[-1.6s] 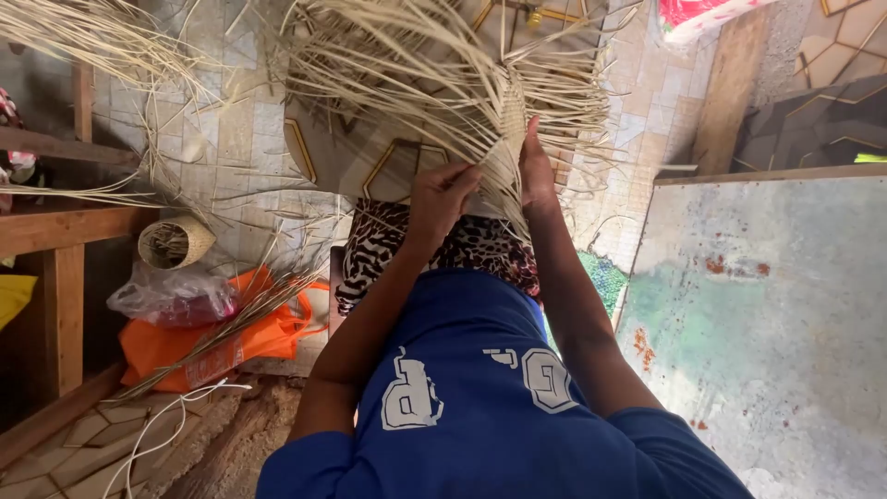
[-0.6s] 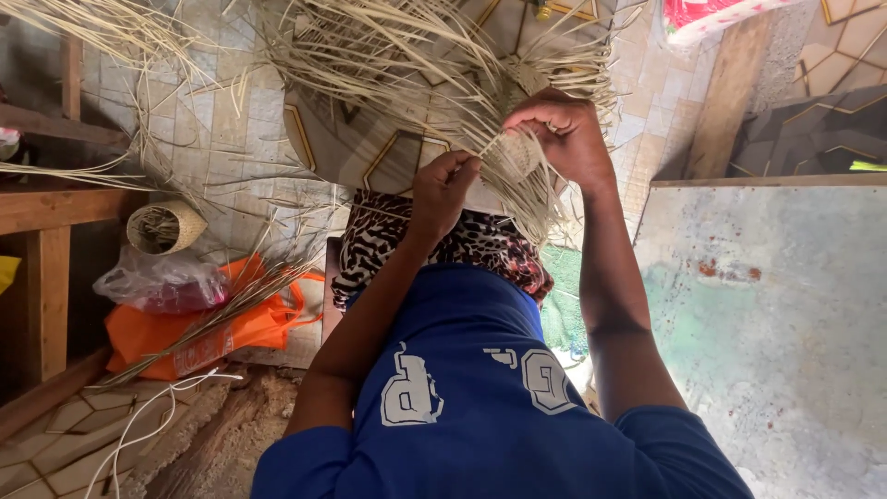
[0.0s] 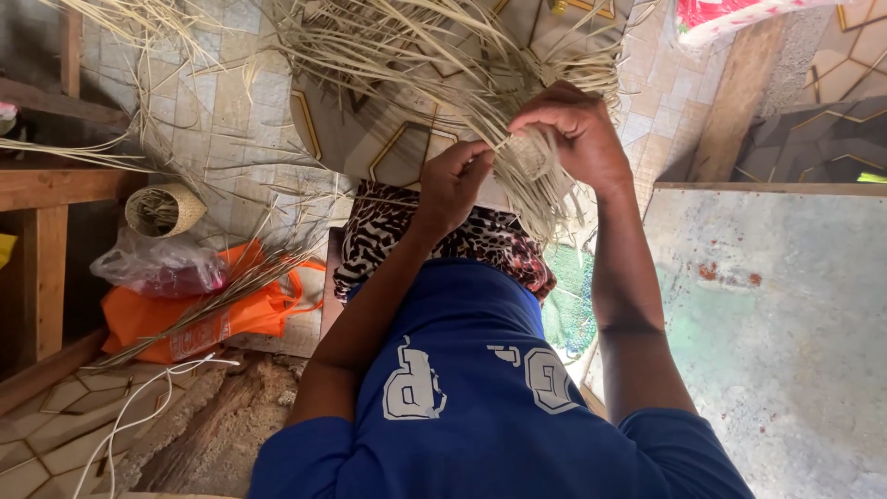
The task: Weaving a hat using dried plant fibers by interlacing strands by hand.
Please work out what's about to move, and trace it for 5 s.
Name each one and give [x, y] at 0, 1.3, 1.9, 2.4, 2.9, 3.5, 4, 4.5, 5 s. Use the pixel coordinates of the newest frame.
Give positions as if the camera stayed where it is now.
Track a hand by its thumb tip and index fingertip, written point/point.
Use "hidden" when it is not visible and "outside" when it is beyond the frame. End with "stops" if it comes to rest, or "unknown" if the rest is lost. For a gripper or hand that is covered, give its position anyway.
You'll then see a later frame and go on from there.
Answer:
left hand: [490, 162]/[493, 152] [478, 152]/[478, 153] [484, 144]/[496, 146] [487, 151]/[496, 147] [491, 150]/[500, 144] [494, 155]/[500, 168] [503, 155]/[502, 157] [505, 168]/[515, 164] [493, 166]/[501, 172]
right hand: [515, 130]/[510, 126] [500, 161]/[492, 165] [485, 162]/[495, 142] [492, 131]/[489, 129] [495, 140]/[489, 138] [499, 134]/[487, 125] [510, 142]/[502, 141] [512, 152]/[500, 155] [512, 166]/[504, 165]

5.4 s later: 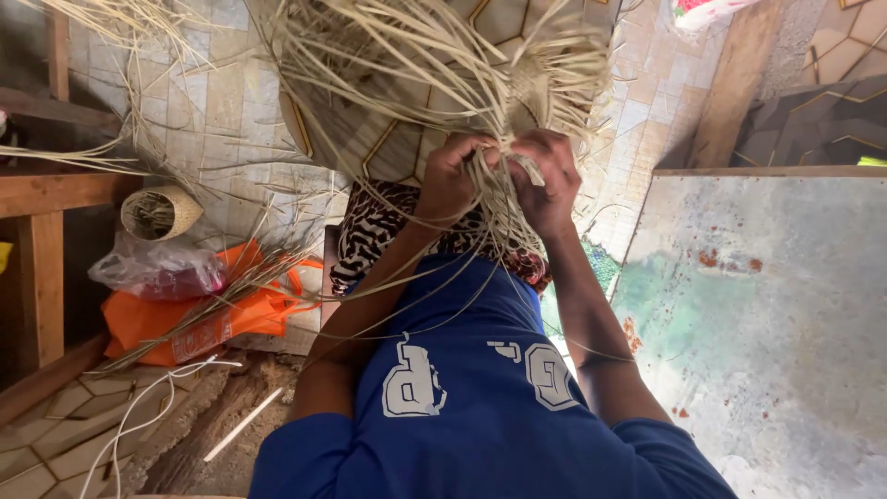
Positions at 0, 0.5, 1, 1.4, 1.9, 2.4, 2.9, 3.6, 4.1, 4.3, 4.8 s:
partly woven straw hat: [524, 122] [520, 148] [520, 147] [525, 142] [518, 164] [509, 160] [520, 152] [530, 140] [539, 130] [545, 135] [533, 133]
left hand: [498, 154]/[500, 150] [500, 157]/[499, 154] [495, 150]/[492, 163] [520, 146]/[500, 157] [493, 153]/[496, 142] [499, 123]/[493, 128] [511, 161]/[506, 137] outside [503, 155]/[504, 149] [520, 141]/[471, 171] [504, 176]/[494, 173]
right hand: [504, 157]/[511, 144] [498, 138]/[499, 142] [504, 166]/[501, 158] [487, 169]/[466, 147] [716, 12]/outside [529, 137]/[519, 107] [487, 163]/[520, 127] [528, 179]/[534, 173] [559, 195]/[629, 155] [571, 204]/[648, 176] [522, 142]/[520, 131]

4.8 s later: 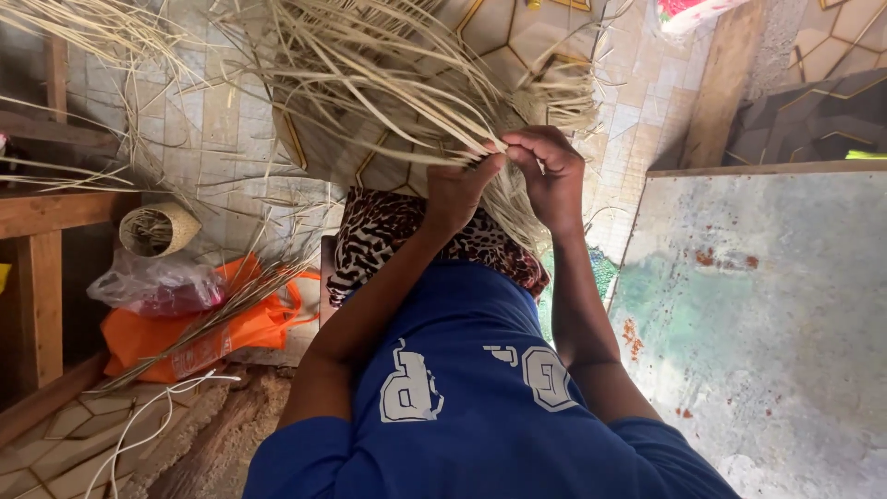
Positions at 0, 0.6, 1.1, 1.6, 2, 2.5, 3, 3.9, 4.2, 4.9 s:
partly woven straw hat: [518, 139] [509, 149] [504, 154] [512, 155] [508, 159] [515, 164] [517, 156] [510, 154] [512, 154] [506, 144]
left hand: [494, 182]/[484, 179] [495, 154]/[490, 146] [477, 119]/[480, 123] [437, 144]/[439, 163] [457, 166]/[451, 192] [473, 183]/[480, 182] [478, 167]/[483, 166] [476, 163]/[487, 155] [461, 160]/[475, 150] [478, 162]/[479, 157]
right hand: [507, 148]/[504, 137] [495, 151]/[497, 147] [523, 143]/[517, 120] [500, 157]/[491, 155] [511, 172]/[501, 145] [510, 149]/[499, 154] [503, 162]/[483, 163] [487, 166]/[486, 172] [492, 172]/[488, 176] [476, 156]/[476, 154]

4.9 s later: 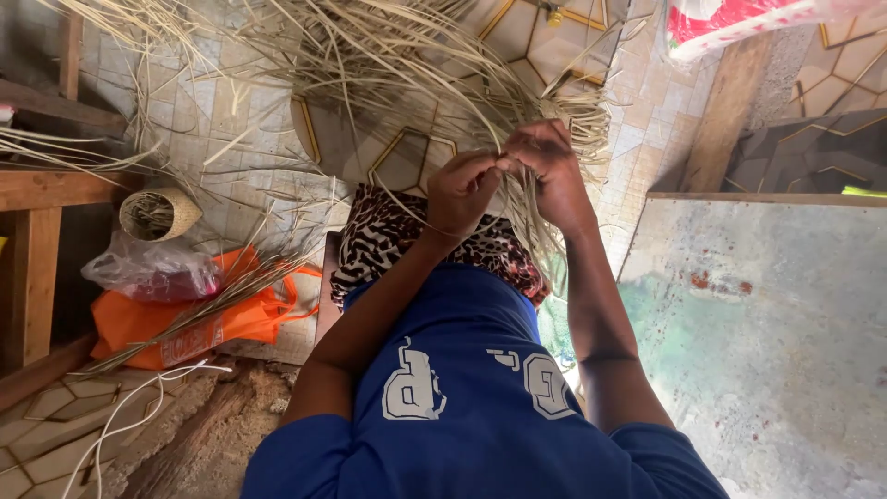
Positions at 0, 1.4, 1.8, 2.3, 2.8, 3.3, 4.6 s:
partly woven straw hat: [529, 152] [532, 158] [530, 157] [526, 167] [525, 176] [525, 180] [523, 188]
right hand: [499, 161]/[499, 159] [510, 165]/[501, 162] [503, 160]/[500, 154] [513, 153]/[500, 148] [509, 153]/[497, 151] [519, 164]/[503, 166] [507, 176]/[506, 174]

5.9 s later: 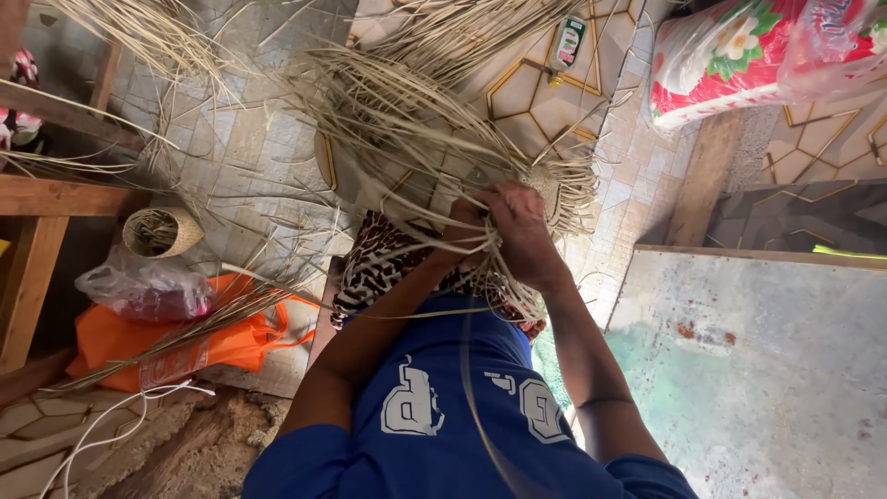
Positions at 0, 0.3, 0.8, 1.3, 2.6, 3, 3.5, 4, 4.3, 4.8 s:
partly woven straw hat: [527, 215] [515, 224] [518, 222] [527, 201] [534, 207] [528, 203] [529, 191] [529, 184] [512, 146] [489, 133]
left hand: [504, 217]/[510, 211] [496, 216]/[497, 201] [480, 200]/[493, 208] [490, 202]/[477, 223] [525, 197]/[506, 220] [508, 182]/[498, 204] [328, 69]/[347, 66] [486, 194]/[493, 193] [486, 196]/[492, 188] [441, 156]/[449, 165]
right hand: [476, 234]/[474, 194] [497, 207]/[503, 192] [529, 185]/[540, 91] [461, 207]/[488, 199] [483, 262]/[541, 201] [482, 265]/[542, 200] [522, 263]/[552, 223] [484, 252]/[545, 219] [477, 221]/[533, 172] [592, 245]/[621, 200]

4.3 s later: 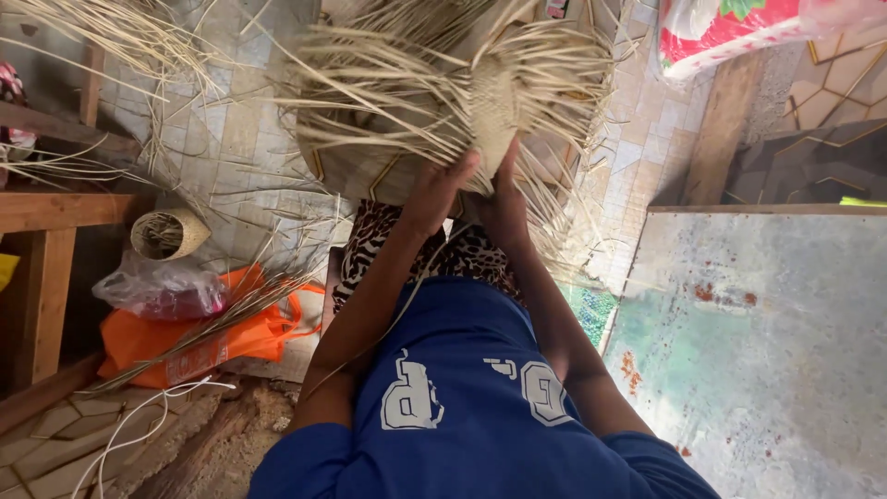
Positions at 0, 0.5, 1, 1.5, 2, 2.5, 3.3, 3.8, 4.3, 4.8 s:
partly woven straw hat: [495, 111] [471, 99] [513, 125] [520, 141] [526, 140] [522, 136] [527, 146] [526, 144] stops
left hand: [470, 168]/[477, 159] [420, 129]/[431, 139] [488, 145]/[466, 172] [506, 161]/[496, 152] [499, 126]/[498, 141] [475, 196]/[465, 196] [494, 176]/[496, 174] [495, 172]/[497, 169] [489, 172]/[492, 172] [467, 167]/[474, 164]
right hand: [466, 195]/[520, 138] [592, 209]/[620, 157] [499, 143]/[492, 134] [502, 146]/[505, 146] [368, 305]/[350, 291] [513, 191]/[529, 178] [526, 161]/[510, 145] [514, 160]/[488, 164] [498, 186]/[495, 171] [514, 201]/[494, 175]

